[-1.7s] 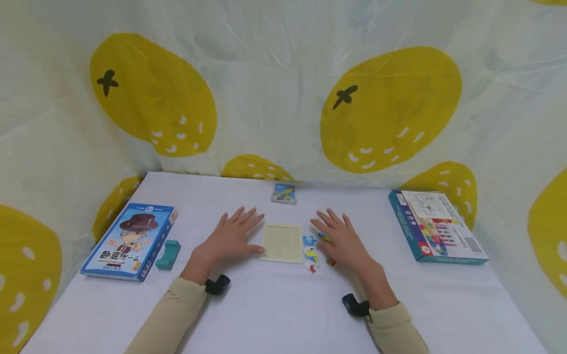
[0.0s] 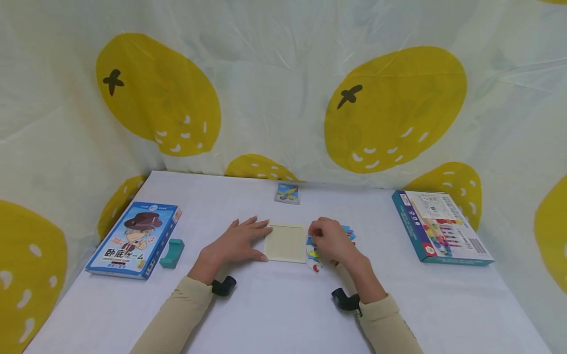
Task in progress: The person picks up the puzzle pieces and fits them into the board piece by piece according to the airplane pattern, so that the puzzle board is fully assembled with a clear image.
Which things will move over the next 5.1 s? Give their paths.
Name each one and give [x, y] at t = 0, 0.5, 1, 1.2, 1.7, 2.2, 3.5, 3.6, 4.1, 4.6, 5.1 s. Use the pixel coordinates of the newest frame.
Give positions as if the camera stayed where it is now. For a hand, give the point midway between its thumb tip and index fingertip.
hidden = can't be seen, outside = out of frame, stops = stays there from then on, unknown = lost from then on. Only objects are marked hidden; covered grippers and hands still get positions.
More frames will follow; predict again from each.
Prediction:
sky-blue corner puzzle piece: [311, 240] [305, 236] [291, 232] [285, 232] [278, 232] stops
right hand: [317, 239] [309, 230] [298, 231] [293, 233] [286, 232] [284, 233] [302, 226] [306, 225] [333, 222] [351, 227] [349, 230]

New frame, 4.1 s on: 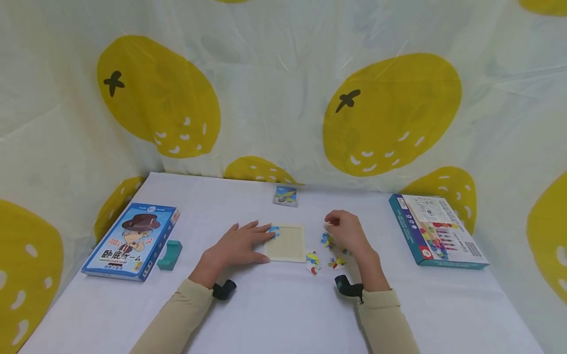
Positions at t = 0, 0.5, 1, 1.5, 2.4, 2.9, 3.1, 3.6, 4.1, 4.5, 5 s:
sky-blue edge puzzle piece: [341, 231] [341, 231] [341, 232] [337, 229] [309, 229] [296, 231] [286, 230] stops
right hand: [331, 224] [349, 230] [347, 232] [347, 230] [320, 229] [305, 229] [298, 227] [293, 228] stops

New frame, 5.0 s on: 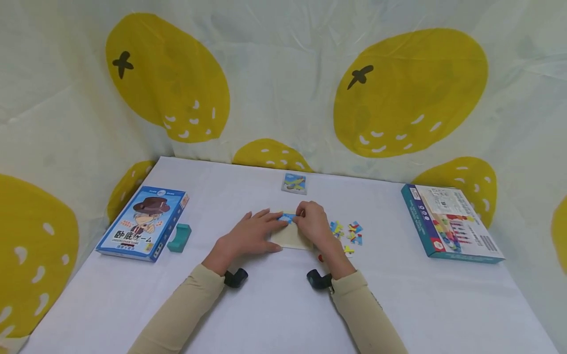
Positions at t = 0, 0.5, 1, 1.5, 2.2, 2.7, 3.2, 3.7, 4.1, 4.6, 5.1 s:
blue, red and yellow corner puzzle piece: [355, 227] [355, 227] [355, 227] [355, 227] [355, 227] [354, 227] [345, 219] [324, 218] [309, 223] [304, 222] [304, 222]
right hand: [300, 218] [304, 216] [318, 212] [338, 211] [356, 218] [357, 228] [351, 217] [329, 214] [316, 218] [309, 216] [309, 216]

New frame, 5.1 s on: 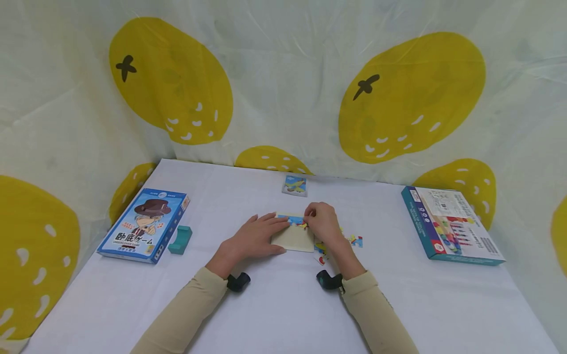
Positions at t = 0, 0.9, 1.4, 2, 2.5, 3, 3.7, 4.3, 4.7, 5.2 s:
blue puzzle piece with yellow tip: [334, 229] [334, 229] [334, 229] [334, 229] [334, 228] [334, 226] [323, 225] [297, 228] [286, 229] [282, 229]
right hand: [309, 218] [311, 224] [316, 222] [339, 221] [338, 228] [341, 226] [332, 221] [307, 227] [296, 229] [293, 230]

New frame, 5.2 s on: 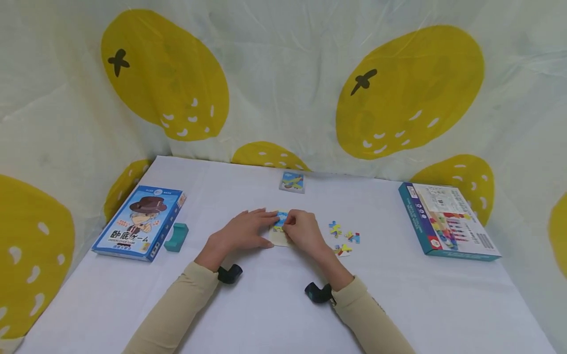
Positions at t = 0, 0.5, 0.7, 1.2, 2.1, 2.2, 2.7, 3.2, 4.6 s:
yellow airplane-body puzzle piece: [335, 228] [335, 228] [335, 228] [335, 228] [335, 228] [335, 228] [335, 228] [336, 229] [311, 224]
right hand: [290, 227] [290, 229] [290, 229] [290, 230] [309, 227] [313, 225] [338, 225] [340, 230] [319, 220]

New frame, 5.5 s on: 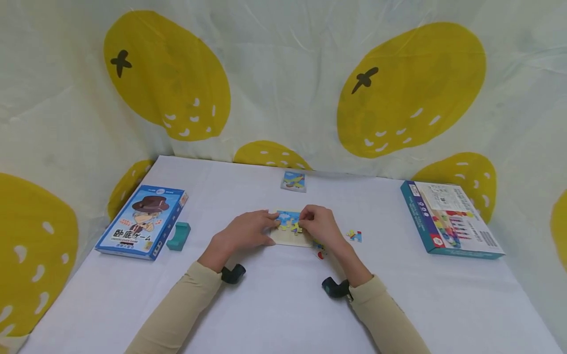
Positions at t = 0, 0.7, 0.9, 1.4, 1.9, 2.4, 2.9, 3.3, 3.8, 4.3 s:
right hand: [304, 222] [299, 222] [300, 223] [301, 222] [302, 222] [310, 220] [331, 219] [350, 222] [360, 237] [356, 231]

